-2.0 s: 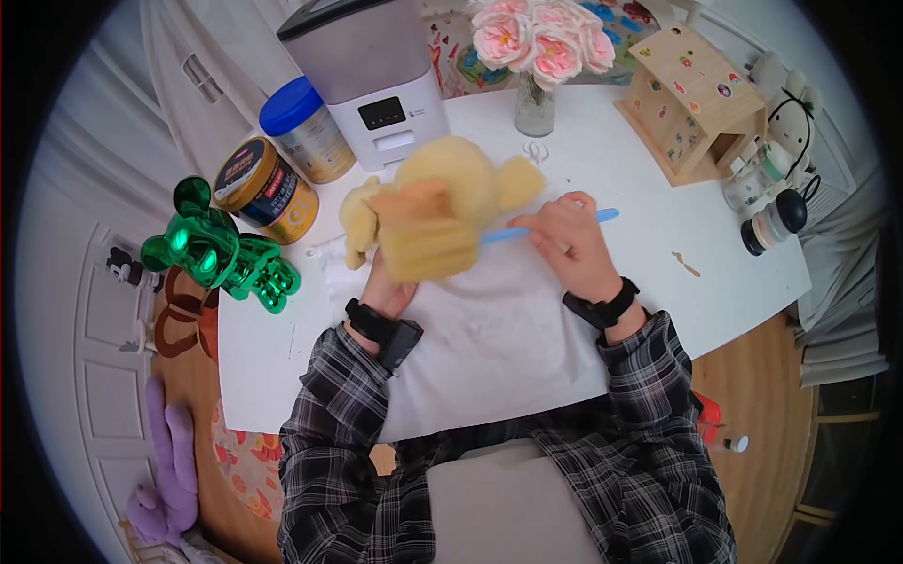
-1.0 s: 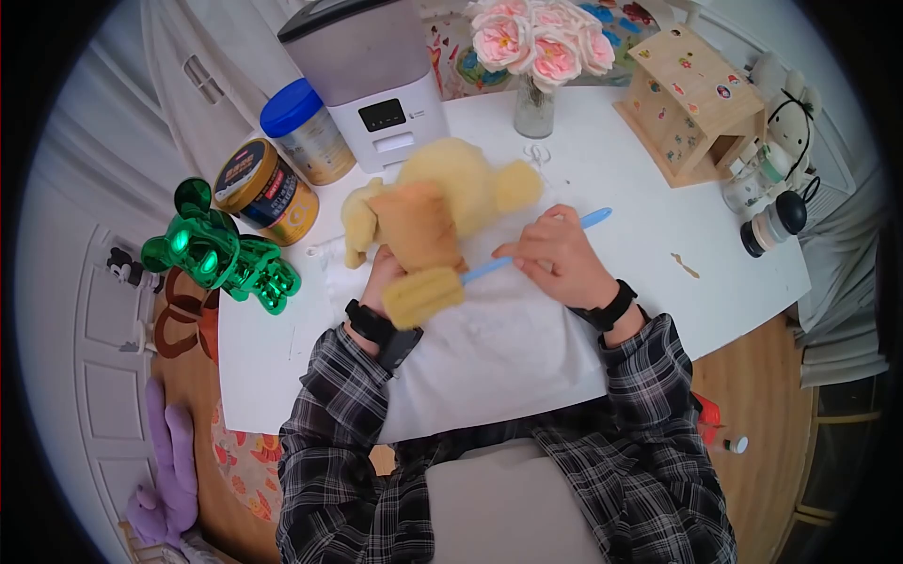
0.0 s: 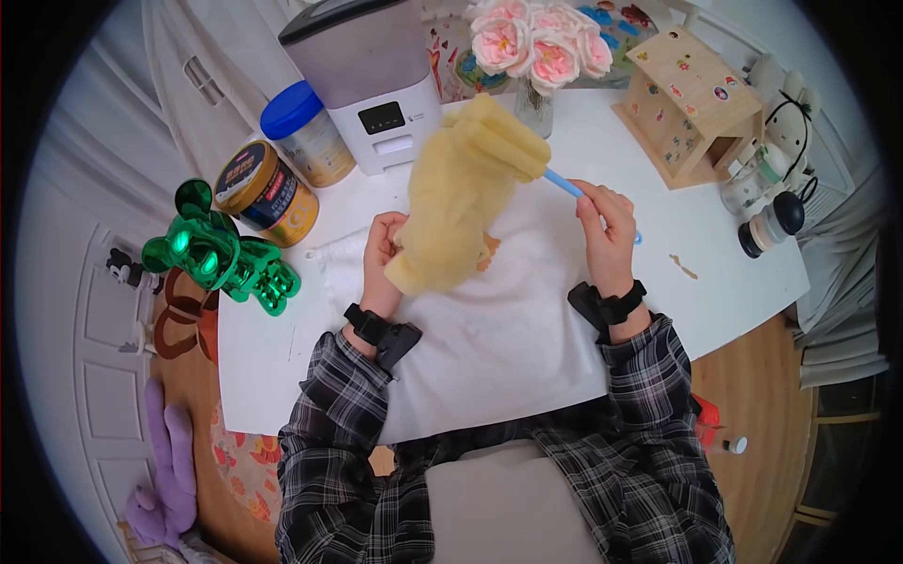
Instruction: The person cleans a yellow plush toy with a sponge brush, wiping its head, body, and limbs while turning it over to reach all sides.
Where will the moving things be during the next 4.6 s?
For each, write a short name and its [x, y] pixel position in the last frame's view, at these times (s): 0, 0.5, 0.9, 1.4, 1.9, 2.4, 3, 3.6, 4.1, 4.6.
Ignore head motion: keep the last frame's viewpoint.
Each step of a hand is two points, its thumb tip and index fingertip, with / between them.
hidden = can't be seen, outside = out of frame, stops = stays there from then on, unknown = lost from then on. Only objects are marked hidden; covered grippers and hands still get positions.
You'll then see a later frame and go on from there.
yellow plush dog toy: [451, 204] [447, 213] [449, 208] [439, 216] [428, 216] [422, 212] [454, 223] [473, 218] [429, 189] [430, 190]
yellow sponge brush with blue handle: [553, 178] [555, 173] [557, 173] [555, 179] [529, 205] [507, 218] [535, 202] [556, 174] [581, 160] [504, 210]
left hand: [419, 238]/[413, 217] [432, 253]/[436, 232] [435, 252]/[440, 234] [435, 242]/[443, 228] [426, 236]/[440, 222] [419, 233]/[431, 215] [445, 256]/[449, 235] [443, 257]/[453, 237] [434, 247]/[442, 257] [454, 258]/[451, 266]
right hand: [582, 198]/[572, 188] [586, 193]/[575, 183] [586, 193]/[575, 182] [580, 198]/[570, 186] [561, 207]/[549, 201] [544, 218]/[533, 207] [574, 204]/[561, 190] [588, 192]/[582, 176] [608, 184]/[603, 169] [547, 219]/[535, 199]

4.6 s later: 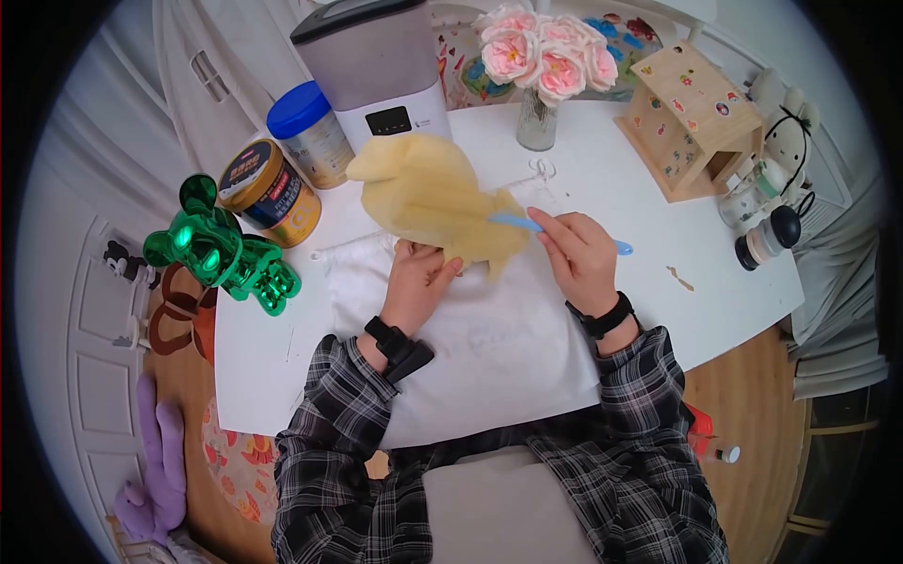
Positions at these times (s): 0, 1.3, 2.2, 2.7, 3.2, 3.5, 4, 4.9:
yellow plush dog toy: [435, 197] [447, 198] [462, 202] [455, 215] stops
yellow sponge brush with blue handle: [508, 220] [550, 193] [521, 217] [508, 242] [488, 280] [489, 273] [535, 211] [466, 296]
left hand: [457, 265]/[453, 273] [457, 260]/[452, 274] [470, 287]/[466, 265] [468, 293]/[467, 273] [470, 286]/[460, 272] [471, 287]/[466, 274] [468, 287]/[474, 263] [475, 281]/[468, 256]
right hand: [549, 230]/[539, 210] [570, 215]/[565, 198] [556, 229]/[546, 206] [538, 253]/[522, 235] [530, 277]/[513, 265] [523, 277]/[514, 264] [555, 239]/[548, 213] [507, 295]/[488, 278]

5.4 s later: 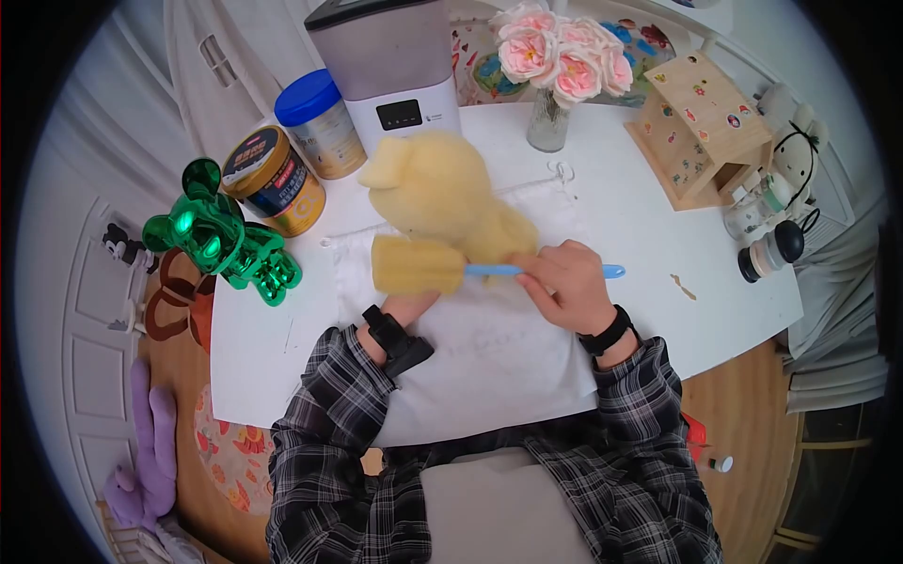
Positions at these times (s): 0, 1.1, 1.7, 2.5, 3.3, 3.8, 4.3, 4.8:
yellow plush dog toy: [451, 200] [450, 212] [462, 199] [498, 190] [426, 200] [434, 201] [437, 206] [451, 213]
yellow sponge brush with blue handle: [488, 269] [510, 220] [516, 260] hidden [534, 172] [535, 191] [562, 178] [505, 216]
left hand: [465, 261]/[460, 252] [402, 226]/[443, 234] [457, 253]/[459, 243] [444, 273]/[414, 209] [406, 227]/[422, 212] [409, 227]/[429, 214] [404, 226]/[431, 215] [422, 232]/[435, 218]
right hand: [524, 275]/[518, 265] [541, 246]/[534, 234] [520, 277]/[526, 231] [520, 266]/[511, 220] [545, 213]/[543, 194] [555, 213]/[550, 198] [578, 205]/[575, 191] [543, 233]/[521, 207]

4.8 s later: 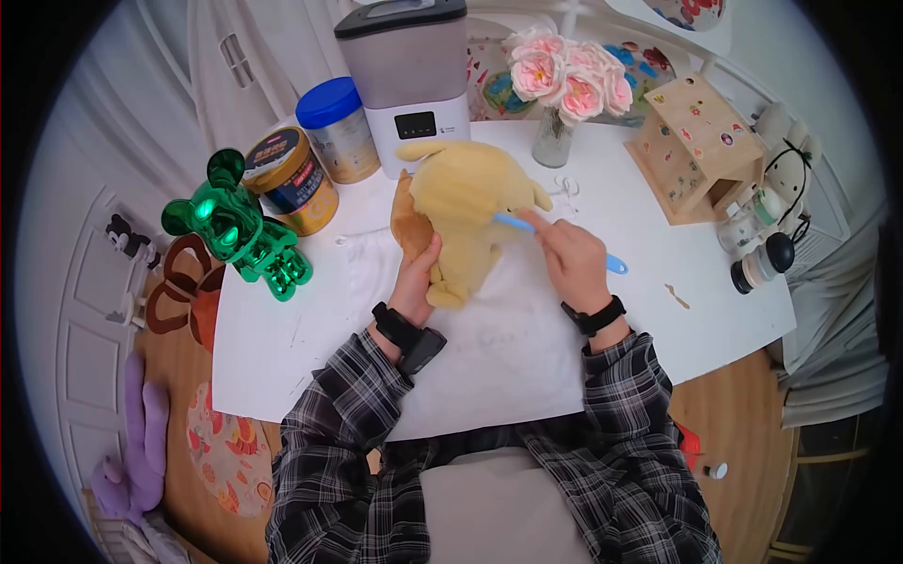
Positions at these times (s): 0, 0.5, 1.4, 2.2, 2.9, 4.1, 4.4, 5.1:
yellow sponge brush with blue handle: [514, 221] [510, 219] [515, 227] [519, 218] [624, 231] [546, 254] [549, 231] [538, 268]
right hand: [547, 239]/[529, 214] [534, 240]/[524, 221] [533, 241]/[527, 230] [539, 239]/[533, 224] [597, 246]/[608, 219] [563, 233]/[535, 243] [568, 224]/[544, 226] [539, 255]/[517, 262]

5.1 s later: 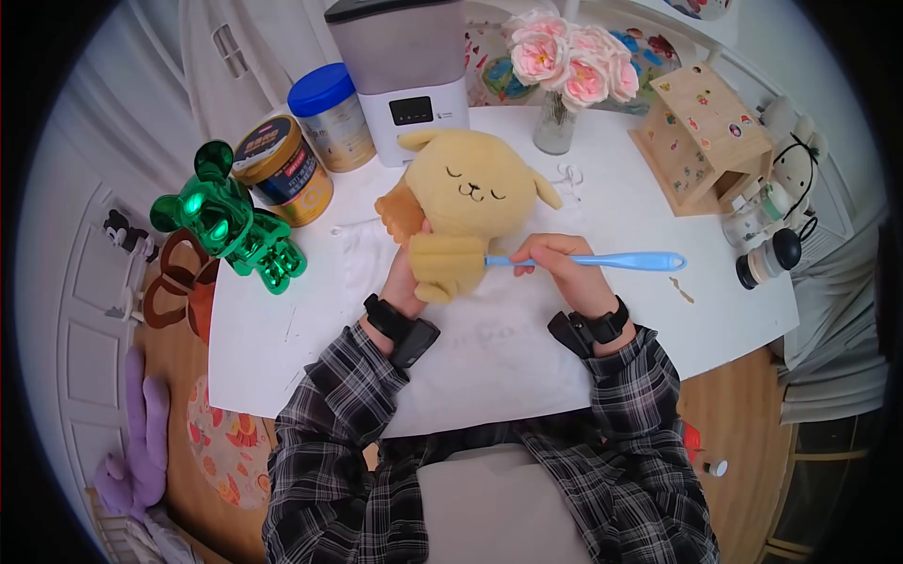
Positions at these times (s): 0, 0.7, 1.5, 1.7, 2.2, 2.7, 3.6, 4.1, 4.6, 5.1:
yellow sponge brush with blue handle: [539, 261] [570, 222] [541, 253] [534, 268] [529, 274] [520, 288] [527, 272] [530, 266] [530, 264] [533, 257]
right hand: [540, 247]/[516, 255] [594, 212]/[566, 212] [539, 238]/[518, 252] [533, 248]/[514, 267] [523, 261]/[506, 273] [509, 277]/[493, 291] [519, 255]/[500, 269] [523, 254]/[505, 263] [525, 249]/[506, 260] [531, 243]/[512, 254]

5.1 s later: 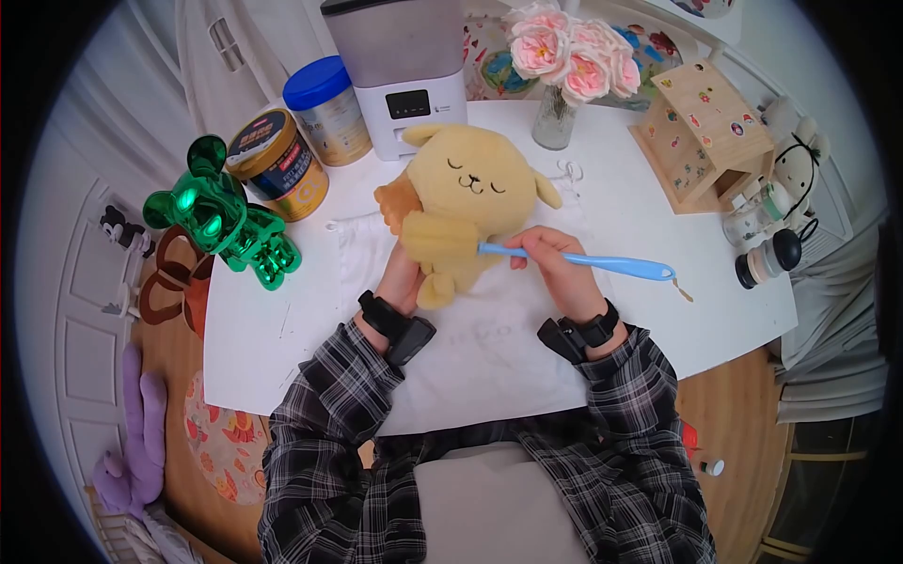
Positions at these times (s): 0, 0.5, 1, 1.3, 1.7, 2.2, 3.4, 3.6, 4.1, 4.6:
yellow sponge brush with blue handle: [531, 254] [535, 251] [539, 247] [529, 275] [524, 273] [526, 269] [543, 246] [536, 252] stops
right hand: [529, 239]/[509, 251] [530, 238]/[511, 243] [536, 234]/[515, 240] [518, 258]/[501, 269] [513, 257]/[497, 269] [514, 258]/[497, 268] [547, 231]/[525, 239] [534, 236]/[515, 247] [536, 237]/[515, 249] [533, 242]/[515, 257]

